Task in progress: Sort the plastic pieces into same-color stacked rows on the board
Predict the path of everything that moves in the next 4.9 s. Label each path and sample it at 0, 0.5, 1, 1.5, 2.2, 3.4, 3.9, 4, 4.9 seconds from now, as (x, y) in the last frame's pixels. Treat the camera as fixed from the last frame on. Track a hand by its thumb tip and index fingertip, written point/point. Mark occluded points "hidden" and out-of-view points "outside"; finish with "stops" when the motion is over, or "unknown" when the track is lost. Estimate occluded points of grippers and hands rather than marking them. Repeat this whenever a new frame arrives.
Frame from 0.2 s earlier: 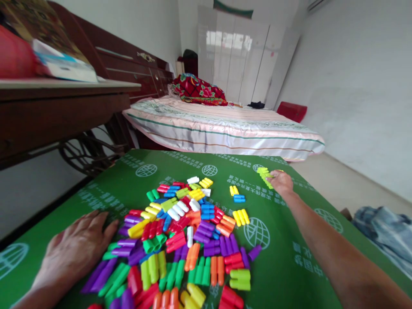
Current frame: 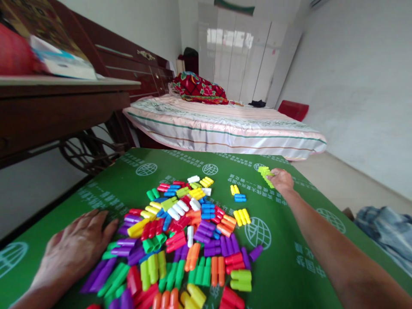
small lime green plastic piece: (270, 181) (270, 181) (271, 181) (272, 184) (276, 190) stops
pile of multicolored plastic pieces: (177, 249) (177, 249) (177, 249) (177, 249) (177, 249) (177, 249) (177, 249) (177, 249) (179, 271)
left hand: (112, 224)/(106, 216) (113, 222)/(105, 216) (113, 222)/(105, 214) (114, 222)/(105, 215) (115, 220)/(106, 214) (115, 221)/(108, 215) (116, 225)/(110, 218) (118, 225)/(112, 219) (117, 225)/(115, 221)
right hand: (267, 176)/(269, 173) (267, 177)/(269, 174) (266, 177)/(269, 173) (272, 171)/(273, 174) (265, 207)/(262, 207) (260, 222)/(256, 223) (260, 225)/(256, 223) (260, 225)/(257, 224) (175, 240)/(174, 226)

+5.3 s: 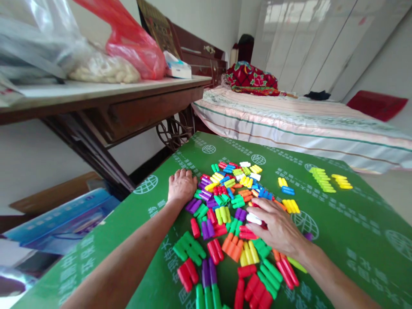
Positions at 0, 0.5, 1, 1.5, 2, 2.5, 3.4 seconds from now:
small lime green plastic piece: (230, 183) (230, 183) (230, 183) (230, 183) (230, 183) (230, 179) (323, 214)
pile of multicolored plastic pieces: (235, 221) (235, 223) (235, 222) (235, 220) (233, 221) (232, 219) (229, 210)
right hand: (251, 223)/(247, 213) (221, 231)/(218, 213) (231, 230)/(233, 222) (254, 196)/(250, 194) (252, 190)/(251, 191) (227, 183)/(229, 180) (322, 217)/(316, 208)

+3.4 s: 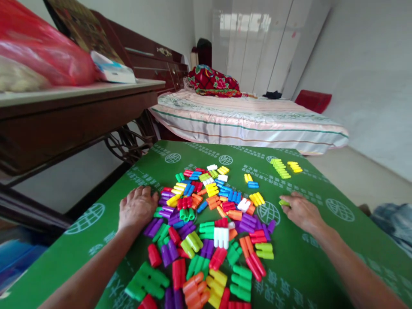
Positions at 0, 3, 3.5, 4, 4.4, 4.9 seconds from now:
small lime green plastic piece: (284, 203) (285, 173) stops
right hand: (284, 205)/(279, 199) (282, 171)/(285, 163) (288, 167)/(291, 164) (291, 177)/(288, 176) (269, 206)/(264, 203) (265, 255)/(261, 252)

